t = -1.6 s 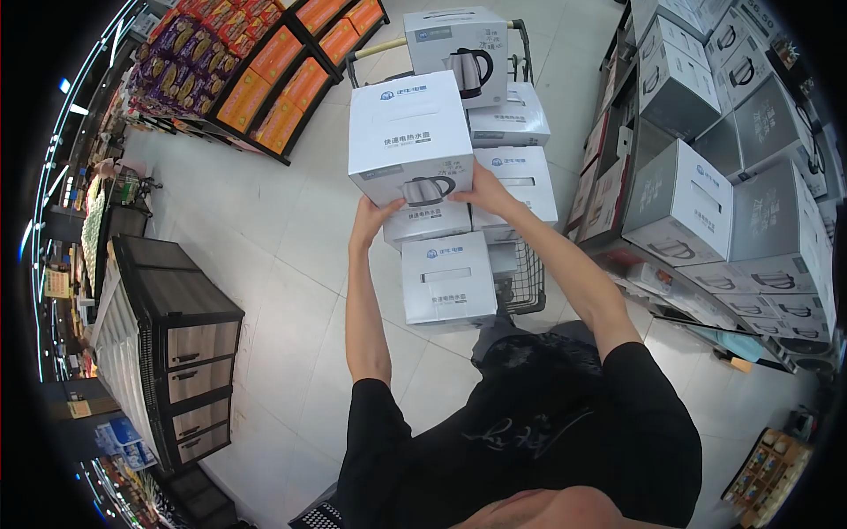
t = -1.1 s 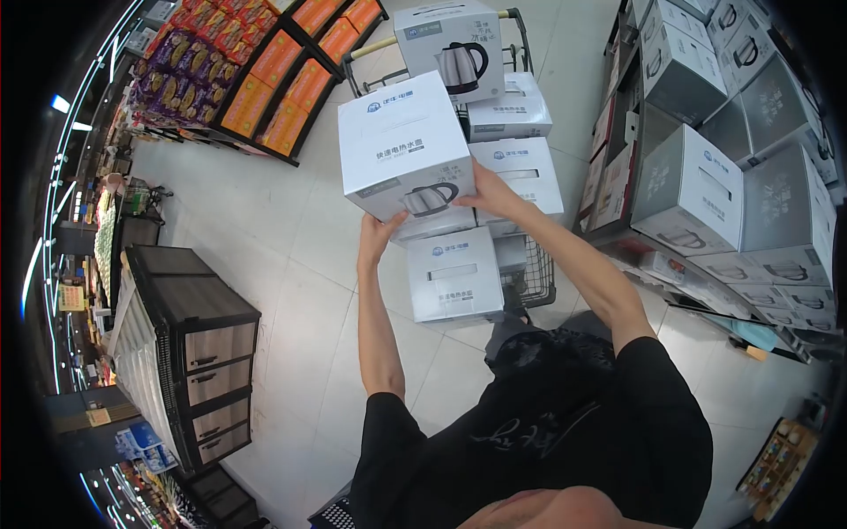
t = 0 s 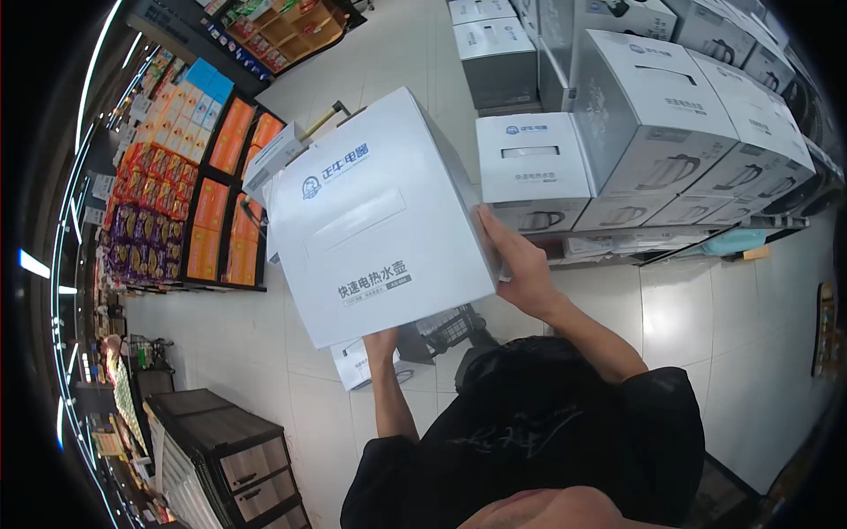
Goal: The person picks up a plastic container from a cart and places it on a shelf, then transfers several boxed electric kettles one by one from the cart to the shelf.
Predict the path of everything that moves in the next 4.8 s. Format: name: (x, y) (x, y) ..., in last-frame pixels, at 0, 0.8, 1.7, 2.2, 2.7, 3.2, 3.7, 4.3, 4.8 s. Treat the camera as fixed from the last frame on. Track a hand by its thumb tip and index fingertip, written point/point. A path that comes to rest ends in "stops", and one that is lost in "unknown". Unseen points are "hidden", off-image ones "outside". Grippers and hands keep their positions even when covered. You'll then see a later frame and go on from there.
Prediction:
white electric kettle box: (377, 222) (528, 115) (535, 120) (534, 120) (527, 119) stops
left hand: (396, 307)/(379, 292) (503, 194)/(488, 177) (511, 195)/(488, 179) (513, 205)/(491, 179) (502, 214)/(493, 196) (504, 210)/(487, 185) (510, 203)/(488, 181) (505, 204)/(490, 188) (505, 203)/(493, 189)
right hand: (478, 281)/(485, 210) (575, 199)/(611, 155) (584, 240)/(611, 202) (579, 244)/(610, 205) (570, 243)/(602, 209) (565, 233)/(601, 202) (562, 227)/(599, 199) stops

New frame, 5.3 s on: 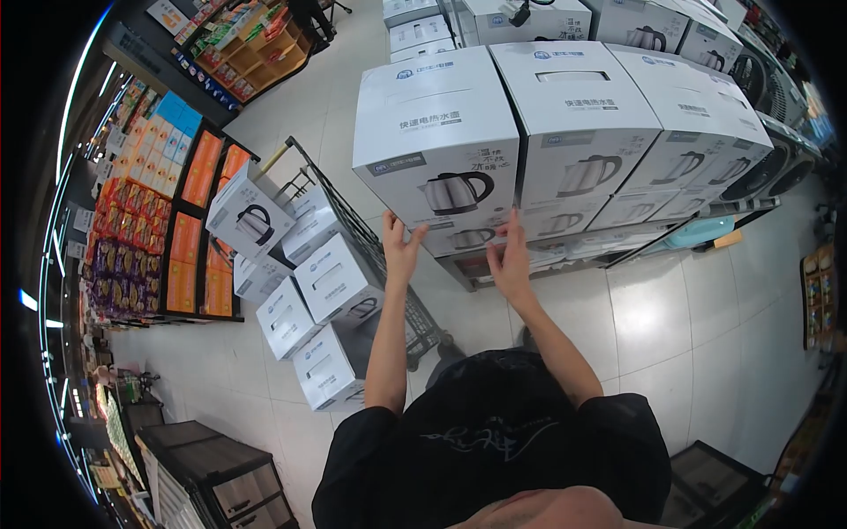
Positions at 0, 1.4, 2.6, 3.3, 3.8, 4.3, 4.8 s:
right hand: (493, 246)/(516, 210) (500, 251)/(521, 210) (600, 217)/(622, 192) (596, 216)/(617, 192) (632, 206)/(652, 177) (589, 143)/(597, 117) (592, 148)/(599, 114)

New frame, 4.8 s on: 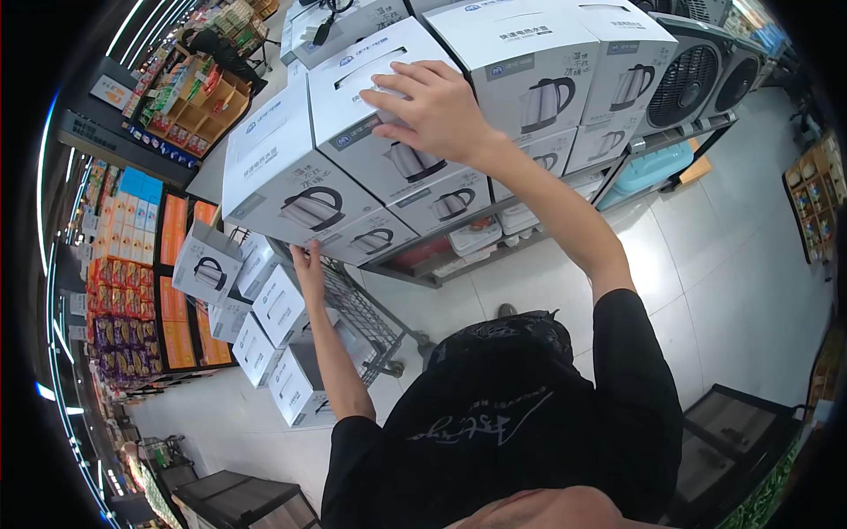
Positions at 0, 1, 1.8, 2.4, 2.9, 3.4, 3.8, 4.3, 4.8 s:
white electric kettle box: (291, 167) (288, 166) (288, 166) (284, 171) (304, 178) stops
white electric kettle box: (299, 386) (299, 386) (299, 386) (299, 386) (299, 386) (299, 386) (302, 390) (287, 388) (277, 373)
metal shopping cart with yellow handle: (294, 304) (294, 304) (294, 304) (294, 304) (294, 304) (294, 304) (290, 316) (281, 314) (274, 307)
left hand: (314, 240)/(304, 233) (312, 240)/(306, 235) (311, 241)/(308, 239) (310, 242)/(305, 235) (348, 281)/(323, 273) (339, 426)/(355, 423) (312, 428)/(328, 413) (303, 421)/(314, 406) (293, 406)/(303, 392)
right hand: (379, 129)/(370, 95) (474, 87)/(479, 42) (592, 50)/(585, 24) (596, 52)/(591, 28) (506, 238)/(483, 185) (402, 372)/(381, 358) (378, 369)/(366, 345) (359, 374)/(359, 348) (353, 360)/(348, 337)

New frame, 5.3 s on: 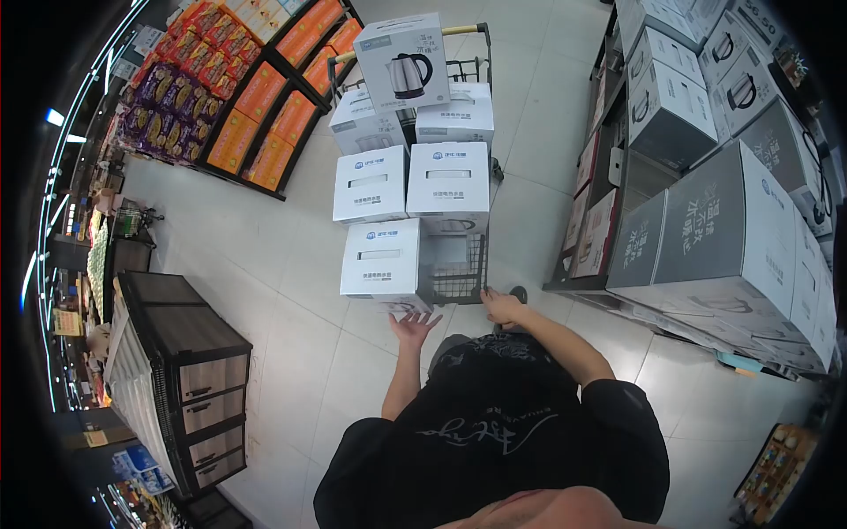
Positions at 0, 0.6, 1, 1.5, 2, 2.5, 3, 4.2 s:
white electric kettle box: (402, 62) (407, 62) (408, 61) (411, 59) (415, 60) (429, 54) (437, 49) (425, 38)
white electric kettle box: (385, 264) (379, 238) (374, 223) (369, 206) (367, 203) (360, 203) stops
metal shopping cart with yellow handle: (421, 183) (413, 177) (415, 168) (416, 161) (415, 160) (426, 156) (434, 134) (434, 134)
left hand: (389, 312)/(415, 309) (385, 283)/(403, 283) (379, 266)/(396, 265) (371, 249)/(387, 256) (370, 246)/(385, 252) (381, 255)/(388, 274) (430, 111)/(438, 118) (388, 79)/(409, 94)
right hand: (488, 318)/(483, 290) (472, 297)/(463, 272) (467, 281)/(455, 263) (459, 266)/(445, 253) (459, 259)/(440, 249) (475, 217)/(460, 207) (497, 162)/(490, 148) (440, 53)/(449, 28)

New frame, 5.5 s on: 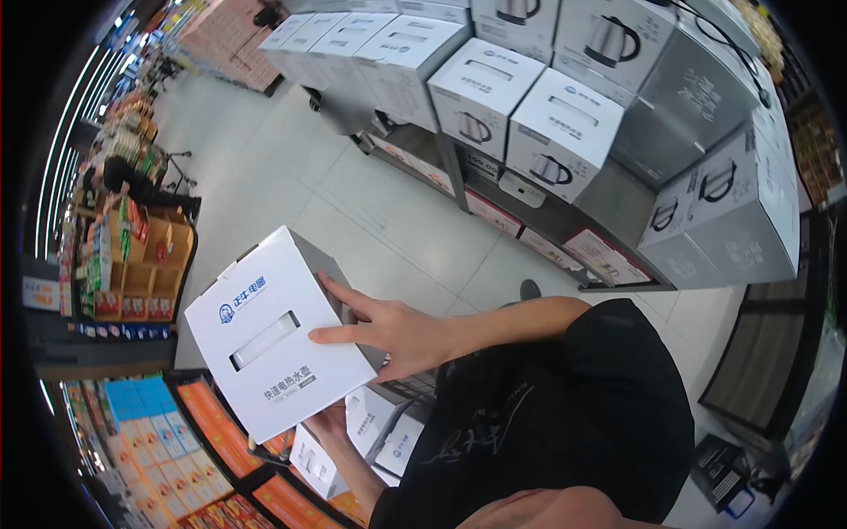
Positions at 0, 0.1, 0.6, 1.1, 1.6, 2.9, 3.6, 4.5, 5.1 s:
white electric kettle box: (281, 333) (325, 291) (612, 240) (663, 218) (655, 196) (655, 182) (657, 180) (624, 195) (624, 195)
left hand: (290, 391)/(306, 367) (308, 349)/(324, 330) (507, 217)/(532, 217) (585, 199)/(607, 208) (579, 207)/(596, 221) (576, 208)/(591, 223) (579, 202)/(590, 218) (443, 301)/(453, 301) (390, 371)/(397, 366)
right hand: (365, 377)/(314, 339) (417, 354)/(378, 306) (610, 331)/(637, 306) (647, 301)/(690, 281) (654, 266)/(685, 233) (659, 234)/(660, 200) (662, 227)/(663, 193) (488, 293)/(471, 283) (392, 367)/(376, 370)

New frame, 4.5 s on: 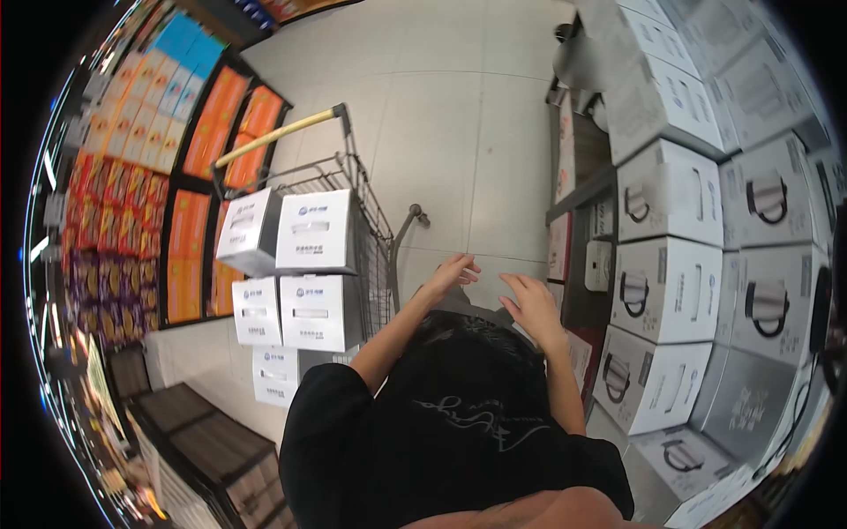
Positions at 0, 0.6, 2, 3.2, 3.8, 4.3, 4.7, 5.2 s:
white electric kettle box: (282, 376) (282, 376) (282, 376) (281, 376) (288, 394) (287, 396) (288, 420) (336, 409)
metal shopping cart with yellow handle: (315, 264) (315, 264) (315, 283) (305, 291) stops
left hand: (469, 255)/(473, 263) (375, 244)/(383, 247) (330, 378)/(339, 375) (300, 400)/(306, 387) (307, 419)/(311, 401) (306, 418)/(307, 401) (319, 435)/(319, 417) (389, 431)/(377, 416)
right hand: (505, 299)/(507, 278) (383, 246)/(371, 233) (293, 318)/(278, 297) (269, 383)/(267, 355) (289, 403)/(272, 387) (286, 396)/(266, 384) (266, 411)/(244, 392) (300, 393)/(273, 406)

